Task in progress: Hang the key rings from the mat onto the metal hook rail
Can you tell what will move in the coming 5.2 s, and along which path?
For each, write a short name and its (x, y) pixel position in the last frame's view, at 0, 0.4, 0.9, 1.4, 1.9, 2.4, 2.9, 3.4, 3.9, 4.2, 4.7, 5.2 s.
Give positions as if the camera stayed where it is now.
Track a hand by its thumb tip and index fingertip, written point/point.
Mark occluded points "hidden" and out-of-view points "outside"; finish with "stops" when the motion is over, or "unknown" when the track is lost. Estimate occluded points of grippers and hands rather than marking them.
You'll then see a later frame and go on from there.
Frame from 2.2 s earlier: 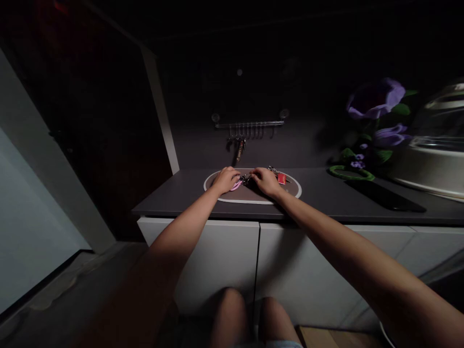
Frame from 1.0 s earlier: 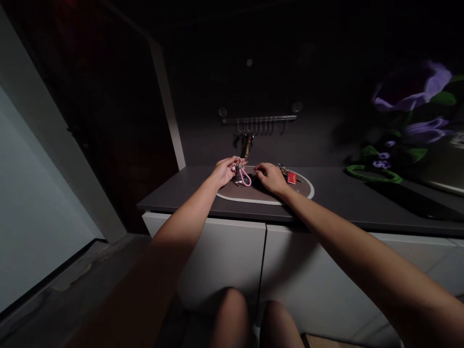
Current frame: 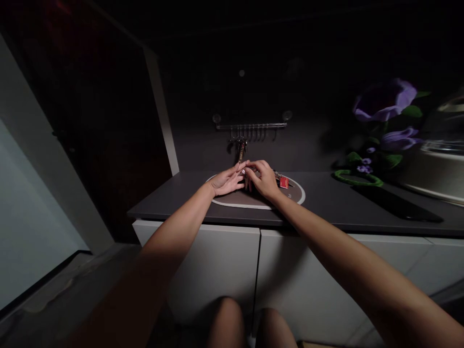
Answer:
key ring with pink loop strap: (246, 179) (247, 177) (250, 172) (253, 166) (251, 147) (246, 146) (244, 146) (245, 150) stops
left hand: (241, 163)/(254, 162) (237, 159)/(251, 161) (235, 159)/(246, 159) (231, 161)/(233, 165) (232, 167)/(233, 173) (231, 169)/(233, 174) (231, 169)/(233, 174) (230, 169)/(232, 173) (234, 173)/(236, 174) (236, 175)/(239, 176) (239, 181)/(241, 181) (241, 189)/(237, 190)
right hand: (247, 169)/(245, 166) (251, 166)/(248, 166) (253, 163)/(252, 164) (261, 152)/(262, 156) (257, 133)/(258, 136) (252, 138)/(251, 138) (251, 134)/(250, 137) (253, 139)/(252, 141) (252, 141)/(251, 142) (253, 144)/(253, 143) (259, 167)/(257, 164) (258, 175)/(253, 173)

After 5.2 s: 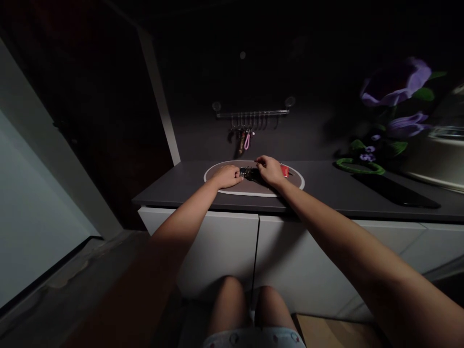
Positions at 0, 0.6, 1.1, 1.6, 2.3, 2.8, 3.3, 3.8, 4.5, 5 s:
key ring with shiny silver key: (241, 174) (241, 167) (243, 161) (244, 160) (244, 165) (246, 165) (253, 153) (254, 131) stops
left hand: (242, 178)/(238, 179) (237, 165)/(237, 169) (238, 159)/(239, 166) (237, 158)/(238, 165) (243, 161)/(245, 162) (244, 158)/(244, 162) (240, 158)/(241, 162) (235, 159)/(236, 164) stops
right hand: (259, 164)/(254, 162) (257, 164)/(251, 162) (247, 165)/(247, 163) (249, 162)/(247, 163) (248, 160)/(245, 162) (247, 161)/(248, 162) (253, 146)/(255, 149) (256, 121)/(257, 126) (256, 120)/(255, 124) (256, 125)/(256, 128)

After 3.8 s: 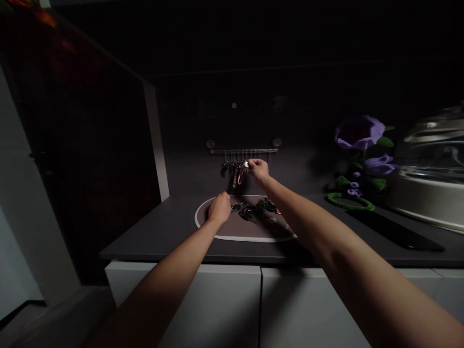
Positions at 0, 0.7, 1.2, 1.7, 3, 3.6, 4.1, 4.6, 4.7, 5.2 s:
bunch of metal keys: (237, 208) (237, 208) (237, 208) (237, 208) (237, 208) (234, 204) (234, 199) stops
left hand: (228, 196)/(229, 200) (227, 196)/(229, 200) (225, 196)/(228, 199) (226, 197)/(228, 200) (235, 209)/(233, 212) (230, 200)/(229, 203) (229, 192)/(226, 194) (229, 191)/(229, 193) (230, 192)/(229, 193) (228, 192)/(228, 189)

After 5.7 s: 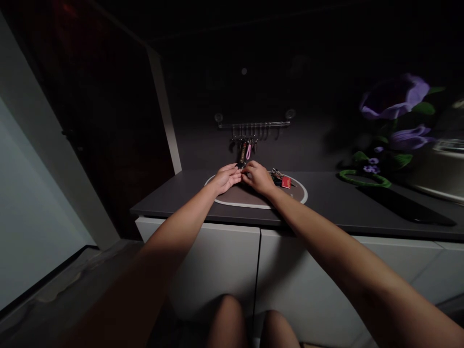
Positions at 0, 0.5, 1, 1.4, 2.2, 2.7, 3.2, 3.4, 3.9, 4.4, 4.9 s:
bunch of metal keys: (241, 171) (244, 173) (244, 174) (244, 175) (255, 155) (261, 146) stops
left hand: (239, 168)/(241, 164) (235, 171)/(237, 167) (244, 169)/(244, 169) (243, 166)/(241, 167) (242, 172)/(242, 176) (242, 173)/(243, 177) (242, 173)/(243, 177) (242, 173)/(243, 177) (242, 173)/(243, 177) (240, 173)/(242, 174) (253, 176)/(251, 180)
right hand: (243, 175)/(241, 173) (250, 166)/(248, 166) (245, 167)/(244, 165) (243, 168)/(245, 169) unknown

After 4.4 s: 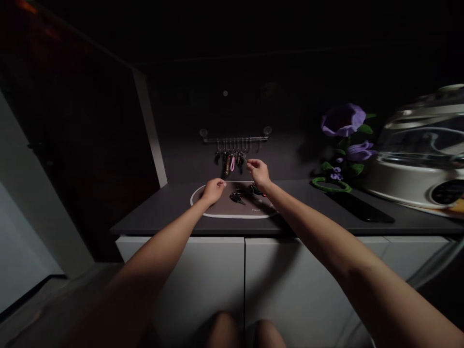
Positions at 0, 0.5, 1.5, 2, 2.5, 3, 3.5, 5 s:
key ring with black-headed keys: (237, 197) (237, 197) (234, 193) (233, 190) (235, 191) (238, 190) (246, 176) (249, 159)
left hand: (225, 184)/(226, 185) (236, 187)/(235, 191) (233, 184)/(233, 185) (231, 179)/(231, 181) (234, 179)/(232, 180) (237, 181)/(235, 180) (241, 164)/(243, 165) (236, 177)/(239, 182)
right hand: (247, 164)/(247, 161) (249, 187)/(244, 185) (245, 187)/(241, 186) (239, 188)/(238, 185) (238, 184)/(237, 182) (241, 182)/(240, 183) (248, 167)/(247, 169) (250, 150)/(250, 152)

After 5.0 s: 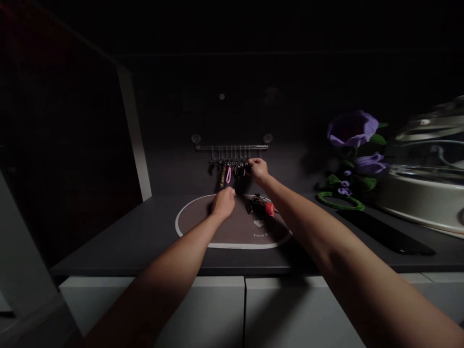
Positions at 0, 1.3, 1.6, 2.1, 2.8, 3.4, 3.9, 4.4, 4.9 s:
key ring with green-button remote fob: (254, 205) (254, 205) (254, 205) (254, 205) (249, 203) (242, 199) (244, 196) (245, 196) (247, 193)
left hand: (232, 191)/(235, 196) (245, 200)/(246, 198) (253, 201)/(247, 197) (250, 209)/(247, 212) (236, 193)/(237, 193) (231, 182)/(233, 181) (231, 179)/(234, 177) (233, 178)/(236, 177) (229, 178)/(232, 177)
right hand: (248, 159)/(248, 161) (259, 170)/(258, 167) (266, 187)/(264, 184) (267, 191)/(261, 187) (267, 190)/(262, 188) (263, 191)/(258, 190) (254, 196)/(250, 192) (252, 198)/(248, 196) (256, 190)/(254, 191)

